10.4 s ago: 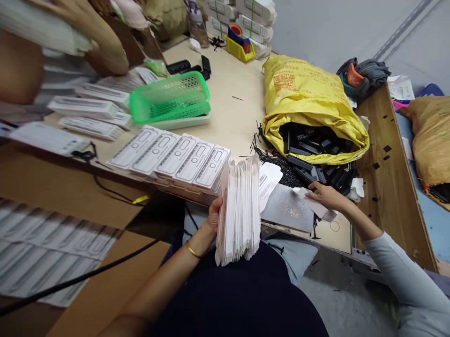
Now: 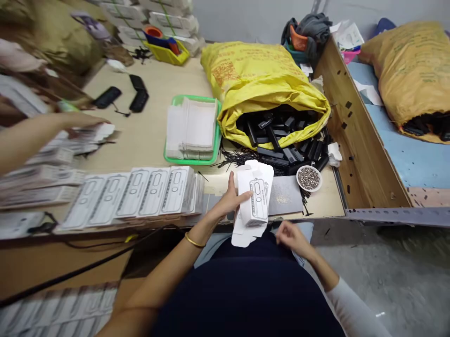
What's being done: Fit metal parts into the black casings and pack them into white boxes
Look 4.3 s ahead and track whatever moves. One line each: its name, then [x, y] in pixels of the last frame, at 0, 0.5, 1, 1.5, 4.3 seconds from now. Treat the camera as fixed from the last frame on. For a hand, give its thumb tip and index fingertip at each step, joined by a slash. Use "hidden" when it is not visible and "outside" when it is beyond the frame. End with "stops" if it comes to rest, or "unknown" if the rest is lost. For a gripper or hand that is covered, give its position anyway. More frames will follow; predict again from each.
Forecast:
right hand: [280, 230]/[283, 233] [259, 182]/[262, 184] [272, 193]/[276, 181] [255, 195]/[257, 165] [249, 207]/[252, 157]

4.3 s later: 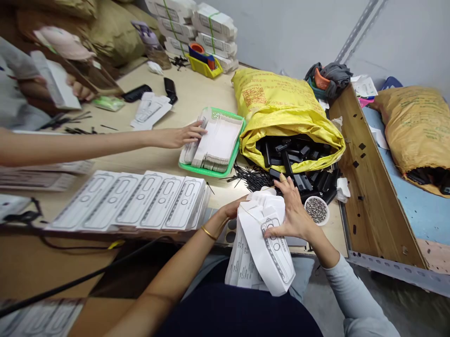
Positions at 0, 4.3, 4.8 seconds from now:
bundle of flat white box blanks: [260, 243] [240, 237] [247, 237]
right hand: [263, 239]/[273, 184] [248, 242]/[273, 207] [257, 253]/[278, 206]

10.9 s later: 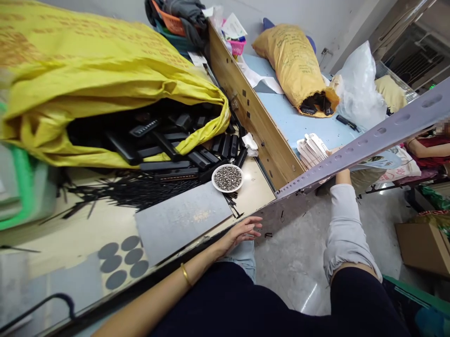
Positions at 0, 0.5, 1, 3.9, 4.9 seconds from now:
thin stack of white box blanks: hidden hidden outside hidden [152, 197]
left hand: [254, 225]/[261, 220] [239, 231]/[249, 224] [175, 231]/[188, 215] unknown

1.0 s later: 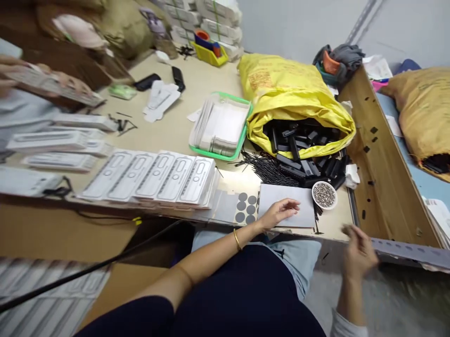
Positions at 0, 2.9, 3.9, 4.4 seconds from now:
thin stack of white box blanks: [202, 122] [208, 81] [283, 179] [279, 193]
left hand: [296, 212]/[300, 205] [211, 86]/[210, 72] [289, 184]/[286, 176] [273, 204]/[277, 194]
right hand: [332, 221]/[331, 216] [289, 210]/[286, 207] [319, 200]/[309, 191] [300, 194]/[297, 187]

